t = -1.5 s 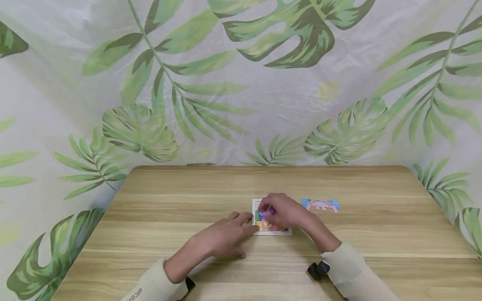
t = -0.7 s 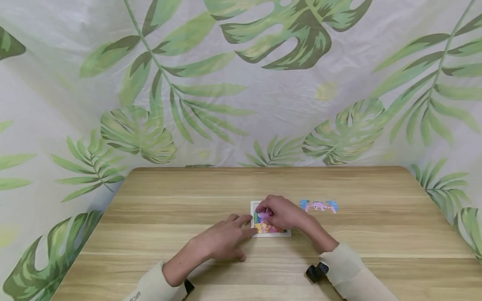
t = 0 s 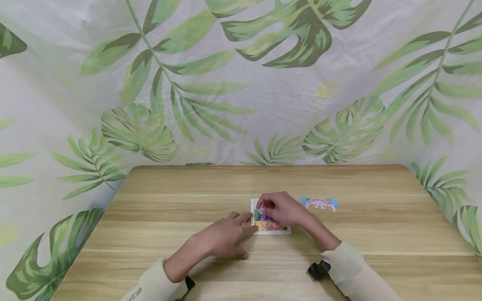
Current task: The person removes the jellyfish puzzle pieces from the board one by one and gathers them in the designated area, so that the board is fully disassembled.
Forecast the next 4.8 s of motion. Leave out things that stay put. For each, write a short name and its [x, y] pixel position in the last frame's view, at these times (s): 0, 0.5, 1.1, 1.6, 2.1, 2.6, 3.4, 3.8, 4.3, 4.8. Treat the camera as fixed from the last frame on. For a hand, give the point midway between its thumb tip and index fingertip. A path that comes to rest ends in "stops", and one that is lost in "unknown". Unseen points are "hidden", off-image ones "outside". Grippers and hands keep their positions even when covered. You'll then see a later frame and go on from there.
green and purple puzzle piece: [260, 214] [271, 215] [293, 215] [309, 215] [310, 216] [309, 216] hidden hidden hidden hidden
right hand: [252, 210] [265, 210] [284, 210] [299, 211] [298, 212] [298, 213] [286, 211] [270, 211] [259, 214] [259, 214]

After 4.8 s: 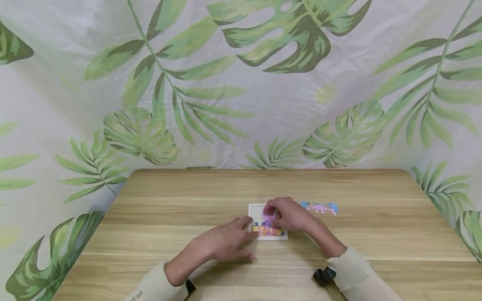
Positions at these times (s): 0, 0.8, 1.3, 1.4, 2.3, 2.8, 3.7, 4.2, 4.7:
pink center puzzle piece: [268, 220] [268, 218] [271, 216] [274, 215] [304, 215] [317, 218] [323, 220] stops
right hand: [260, 218] [258, 214] [263, 212] [267, 210] [294, 209] [308, 213] [313, 215] stops

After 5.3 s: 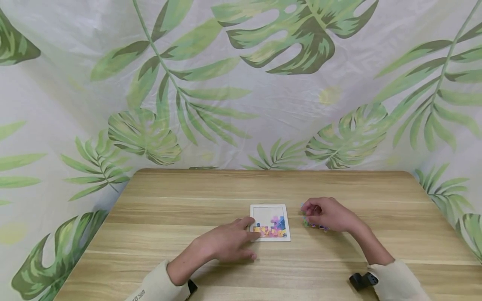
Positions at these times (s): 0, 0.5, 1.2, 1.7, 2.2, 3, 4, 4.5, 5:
pink and blue puzzle piece: [279, 222] [279, 222] [280, 222] [279, 221] [279, 222] [283, 220] [304, 224] [319, 225] [330, 224]
right hand: [294, 215] [278, 214] [272, 219] [272, 220] [270, 219] [275, 216] [294, 219] [308, 220] [319, 221]

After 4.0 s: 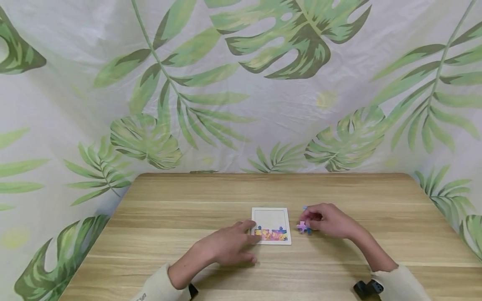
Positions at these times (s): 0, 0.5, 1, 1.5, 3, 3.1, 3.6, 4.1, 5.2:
pink and blue puzzle piece: [304, 227] [319, 227] [330, 226] [341, 227] [337, 225] [337, 225] hidden hidden [338, 225]
right hand: [294, 222] [309, 223] [319, 223] [330, 224] [329, 224] [329, 223] [315, 220] [288, 220] [257, 230]

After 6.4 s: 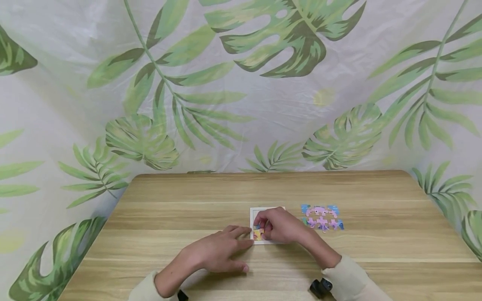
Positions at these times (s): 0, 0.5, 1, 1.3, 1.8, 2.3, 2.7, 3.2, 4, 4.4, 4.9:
yellow corner puzzle piece: [258, 234] [259, 235] [267, 238] [275, 240] [289, 243] [306, 245] [315, 243] [313, 241] [312, 239] [311, 239] hidden
right hand: [253, 229] [252, 228] [260, 230] [266, 234] [279, 235] [293, 236] [302, 235] [302, 232] [304, 234] [300, 234] [286, 231]

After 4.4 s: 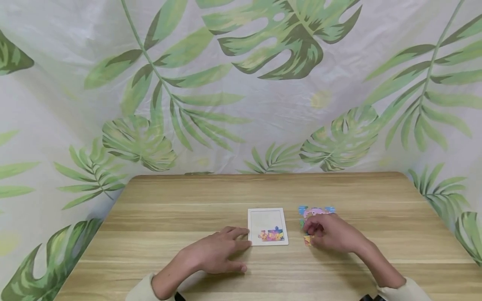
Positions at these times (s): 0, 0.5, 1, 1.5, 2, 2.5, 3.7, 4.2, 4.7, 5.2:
right hand: [298, 235] [284, 233] [274, 232] [266, 233] [260, 232] [260, 233] [258, 232] [257, 232] [259, 229] [267, 230]

